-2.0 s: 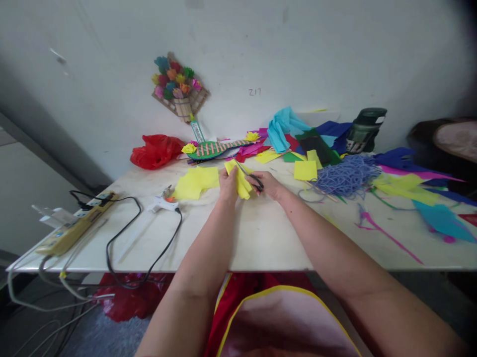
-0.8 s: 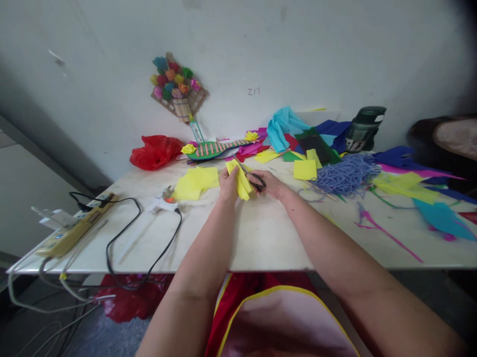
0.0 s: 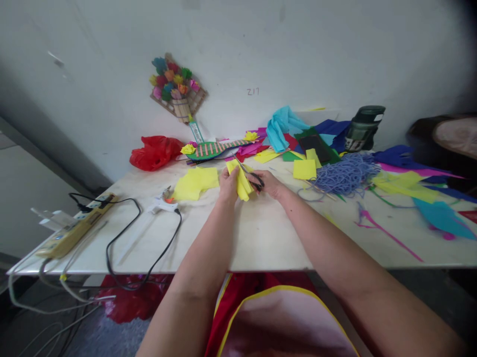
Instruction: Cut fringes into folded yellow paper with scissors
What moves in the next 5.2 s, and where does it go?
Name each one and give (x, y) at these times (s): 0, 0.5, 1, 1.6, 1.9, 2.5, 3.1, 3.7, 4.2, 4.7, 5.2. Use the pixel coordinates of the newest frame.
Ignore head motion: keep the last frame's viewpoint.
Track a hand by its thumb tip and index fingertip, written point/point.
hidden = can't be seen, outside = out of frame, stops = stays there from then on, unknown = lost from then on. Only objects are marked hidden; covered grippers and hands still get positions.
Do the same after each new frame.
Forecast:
black-handled scissors: (250, 177) (250, 176) (250, 177) (250, 175) (250, 175) (249, 175) (250, 174) (257, 172) (257, 175) (259, 186) (259, 186)
right hand: (246, 175)/(250, 183) (245, 175)/(251, 183) (245, 176)/(249, 183) (247, 174)/(251, 182) (247, 173)/(252, 182) (246, 174)/(251, 182) (246, 173)/(252, 181) (250, 172)/(251, 174) (258, 183)/(262, 179) (249, 176)/(251, 183) (250, 179)/(250, 183)

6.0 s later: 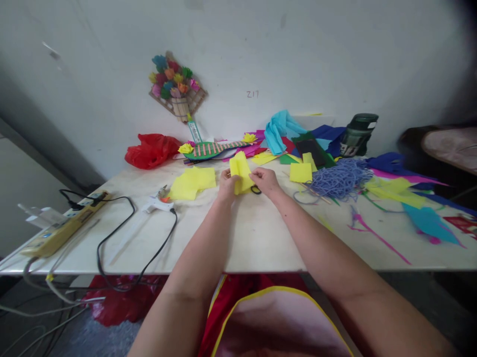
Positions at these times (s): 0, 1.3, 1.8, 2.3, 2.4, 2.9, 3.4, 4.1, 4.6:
left hand: (240, 177)/(234, 170) (232, 169)/(229, 170) (233, 167)/(230, 167) (227, 166)/(226, 172) (227, 166)/(227, 171) (225, 165)/(222, 169) (227, 165)/(225, 169) (239, 170)/(230, 169) (239, 170)/(231, 168)
right hand: (250, 175)/(250, 179) (254, 173)/(255, 176) (256, 172)/(257, 174) (254, 172)/(255, 173) (254, 172)/(255, 173) (253, 175)/(253, 174) (254, 175)/(252, 160) (254, 173)/(255, 160) (251, 173)/(254, 176)

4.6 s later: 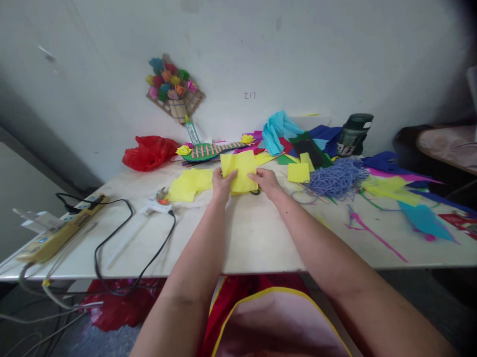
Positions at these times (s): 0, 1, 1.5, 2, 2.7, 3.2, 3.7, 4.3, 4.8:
black-handled scissors: (255, 191) (255, 191) (255, 191) (255, 191) (255, 191) (255, 191) (255, 191) (251, 184) (253, 180)
folded yellow paper: (239, 171) (250, 164) (249, 162) (258, 163) (262, 164) (277, 167) (283, 167) (279, 172) (279, 172)
folded yellow paper strip: (239, 191) (239, 191) (239, 191) (239, 191) (239, 191) (239, 183) (241, 180) (240, 178) (240, 174)
left hand: (237, 171)/(229, 169) (242, 172)/(242, 171) (227, 167)/(226, 171) (192, 178)/(189, 176) (237, 181)/(229, 182) (238, 189)/(231, 189) (236, 178)/(231, 179) (234, 173)/(228, 176) (227, 169)/(224, 173)
right hand: (249, 174)/(252, 176) (261, 166)/(260, 167) (264, 165)/(264, 166) (264, 167)/(264, 167) (269, 165)/(268, 165) (281, 169)/(279, 169) (283, 173)/(295, 162) (257, 177)/(258, 173) (254, 187)/(255, 181)

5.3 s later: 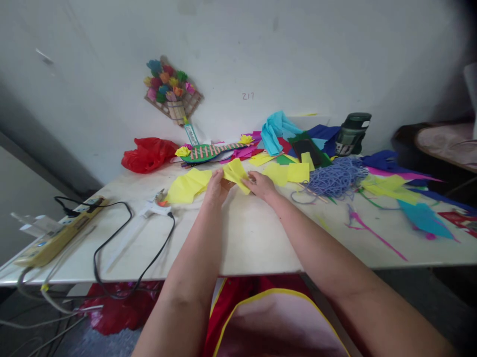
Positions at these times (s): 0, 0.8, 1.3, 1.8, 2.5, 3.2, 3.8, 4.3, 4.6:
folded yellow paper strip: (236, 175) (243, 181) (246, 181) (241, 181) (243, 185) (238, 181) (238, 179) (231, 179) (232, 181)
left hand: (224, 169)/(227, 169) (235, 171)/(237, 172) (237, 172)/(237, 171) (223, 171)/(224, 174) (231, 176)/(228, 173) (218, 172)/(215, 172) (221, 173)/(218, 173) (222, 173)/(220, 172) (224, 173)/(223, 173)
right hand: (243, 180)/(246, 175) (249, 175)/(255, 181) (250, 174)/(257, 162) (260, 171)/(259, 168) (255, 180)/(259, 162) (267, 172)/(267, 163) (270, 173)/(265, 166) (252, 184)/(248, 169) (262, 176)/(261, 169)

